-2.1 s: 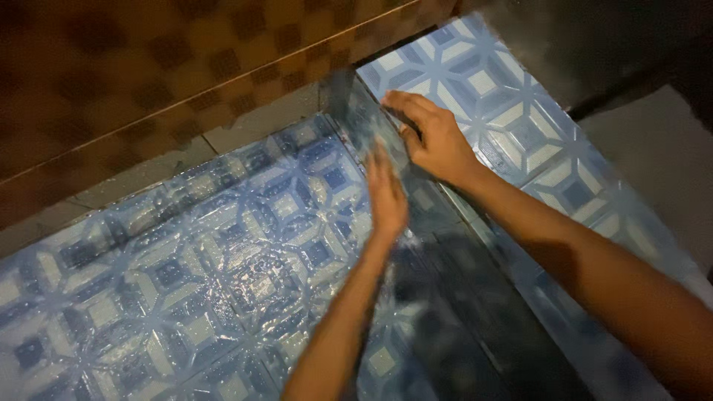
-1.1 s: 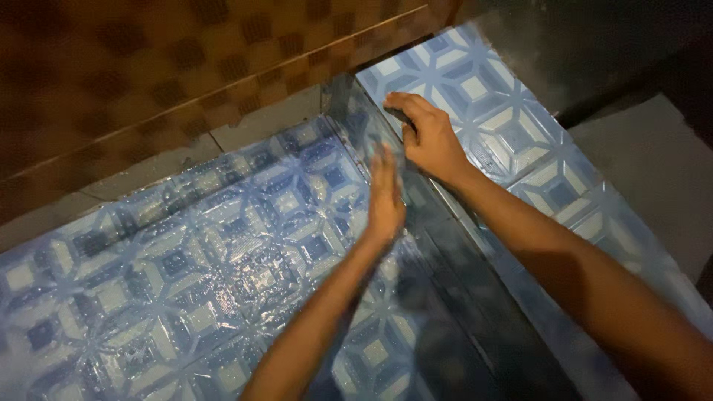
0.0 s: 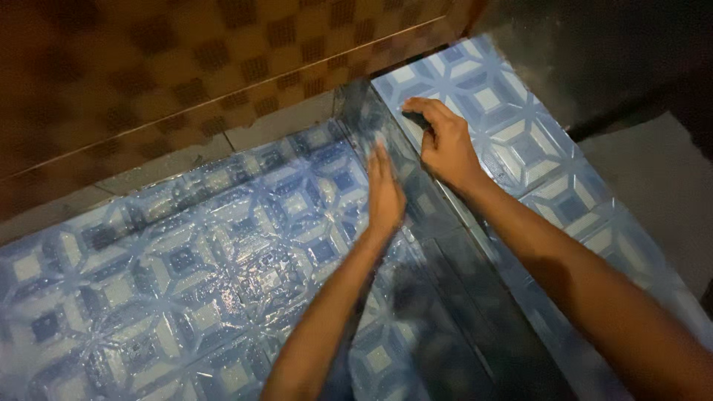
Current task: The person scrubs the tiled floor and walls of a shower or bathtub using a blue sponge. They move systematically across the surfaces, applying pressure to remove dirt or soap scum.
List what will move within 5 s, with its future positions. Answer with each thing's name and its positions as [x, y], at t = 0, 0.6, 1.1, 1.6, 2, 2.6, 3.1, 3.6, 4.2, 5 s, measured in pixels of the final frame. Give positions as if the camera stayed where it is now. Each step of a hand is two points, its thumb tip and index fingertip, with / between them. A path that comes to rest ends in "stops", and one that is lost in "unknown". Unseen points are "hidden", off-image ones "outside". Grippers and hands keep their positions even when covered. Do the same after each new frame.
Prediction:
blue sponge: [387, 163] [386, 151] [389, 152] [402, 190] [419, 210] [411, 204] [405, 195] [400, 187] [400, 196] [398, 197]
left hand: [396, 173]/[379, 136] [391, 172]/[379, 127] [396, 171]/[380, 131] [406, 194]/[390, 161] [423, 214]/[412, 183] [412, 213]/[398, 179] [409, 203]/[394, 171] [403, 195]/[387, 168] [404, 205]/[386, 176] [404, 204]/[387, 177]

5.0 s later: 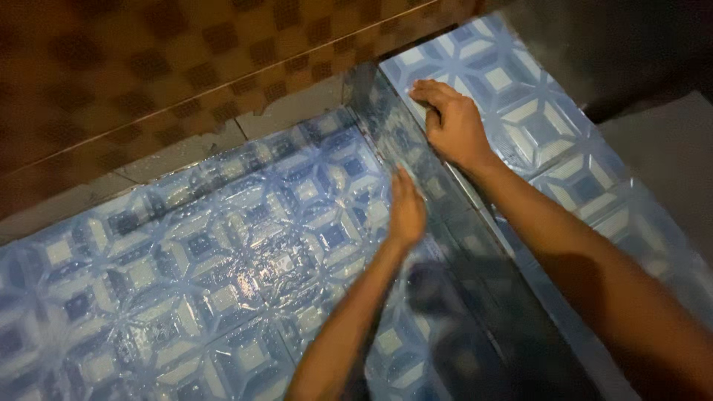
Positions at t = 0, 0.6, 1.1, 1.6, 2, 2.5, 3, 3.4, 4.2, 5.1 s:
blue sponge: [410, 187] [413, 145] [412, 145] [391, 125] [378, 112] [385, 146] [409, 191] [435, 212] [418, 186] [415, 184]
left hand: [416, 193]/[398, 167] [426, 174]/[419, 134] [419, 178]/[420, 134] [399, 155]/[405, 107] [387, 130]/[379, 85] [393, 159]/[384, 124] [419, 200]/[413, 166] [438, 217]/[427, 183] [425, 211]/[413, 171] [420, 206]/[409, 165]
right hand: [434, 113]/[413, 94] [440, 109]/[430, 99] [445, 129]/[430, 115] [436, 135]/[423, 115] [435, 134]/[422, 116] [434, 134]/[420, 115] [439, 138]/[422, 116] [436, 133]/[420, 114] stops

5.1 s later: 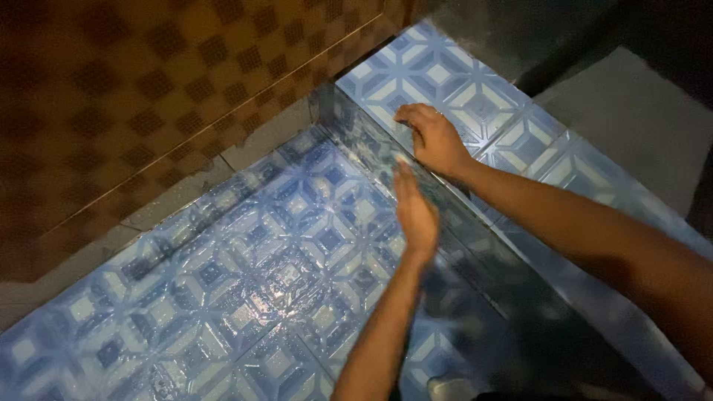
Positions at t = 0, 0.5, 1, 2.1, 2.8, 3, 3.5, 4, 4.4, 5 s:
blue sponge: [410, 178] [418, 187] [425, 190] [434, 200] [405, 189] [400, 171] [391, 176] [386, 176] [413, 213] [374, 170]
left hand: [418, 197]/[401, 163] [431, 210]/[414, 175] [430, 208]/[413, 172] [439, 218]/[427, 181] [410, 204]/[397, 169] [405, 192]/[393, 156] [397, 176]/[379, 152] [388, 187]/[377, 158] [418, 220]/[401, 190] [374, 179]/[360, 145]

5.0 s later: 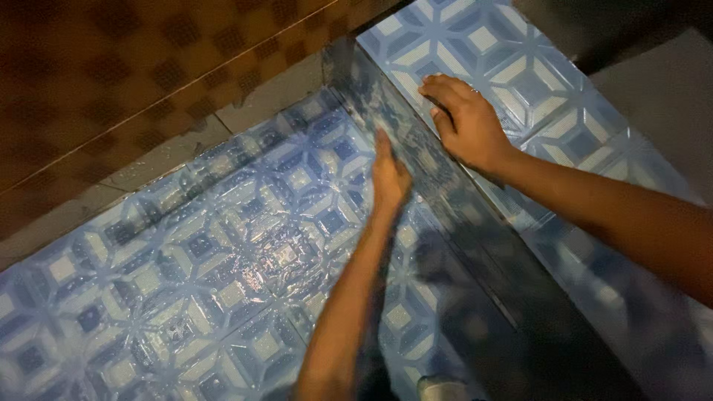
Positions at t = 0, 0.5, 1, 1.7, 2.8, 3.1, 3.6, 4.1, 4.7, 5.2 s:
blue sponge: [392, 153] [392, 151] [422, 193] [364, 109] [384, 121] [364, 113] [359, 105] [353, 121] [364, 148] [377, 180]
left hand: [392, 162]/[379, 124] [393, 163]/[379, 125] [414, 198]/[412, 195] [369, 124]/[349, 77] [387, 147]/[374, 99] [364, 118]/[346, 72] [358, 106]/[343, 74] [352, 114]/[339, 108] [353, 125]/[352, 122] [369, 148]/[361, 136]
right hand: [436, 109]/[423, 90] [432, 109]/[416, 84] [429, 111]/[410, 88] [389, 77]/[377, 61] [389, 72]/[376, 55] [390, 73]/[376, 58] [391, 71]/[376, 57] [390, 69]/[374, 54] stops

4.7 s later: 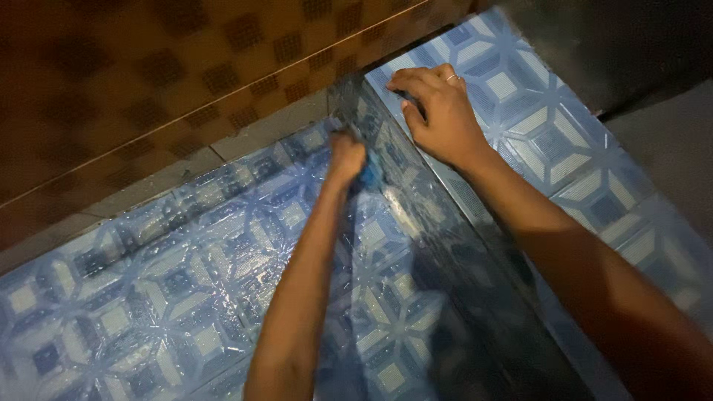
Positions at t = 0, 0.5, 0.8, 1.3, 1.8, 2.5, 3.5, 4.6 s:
blue sponge: [369, 169] [380, 206] [390, 184] [383, 144] [365, 151] [370, 124] [360, 132] [361, 150]
left hand: [360, 145]/[359, 142] [374, 172]/[367, 158] [392, 180]/[368, 155] [380, 137]/[365, 110] [355, 128]/[347, 111] [360, 107]/[349, 92] [349, 103]/[337, 89] [353, 130]/[345, 105]

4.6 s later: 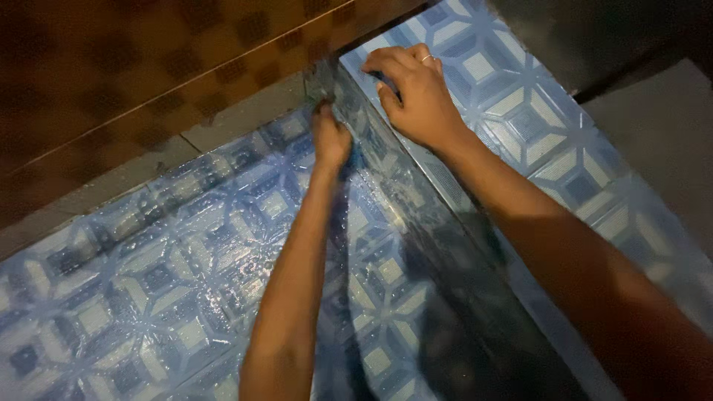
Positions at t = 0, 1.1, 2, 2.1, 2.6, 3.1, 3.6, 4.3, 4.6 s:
blue sponge: [346, 139] [388, 188] [364, 150] [355, 143] [384, 185] [386, 194] [339, 124] [342, 128] [387, 200]
left hand: [338, 119]/[329, 94] [386, 193]/[367, 158] [356, 142]/[341, 111] [342, 119]/[333, 92] [382, 185]/[362, 149] [379, 189]/[367, 162] [331, 122]/[327, 100] [344, 133]/[324, 102] [380, 203]/[371, 167]

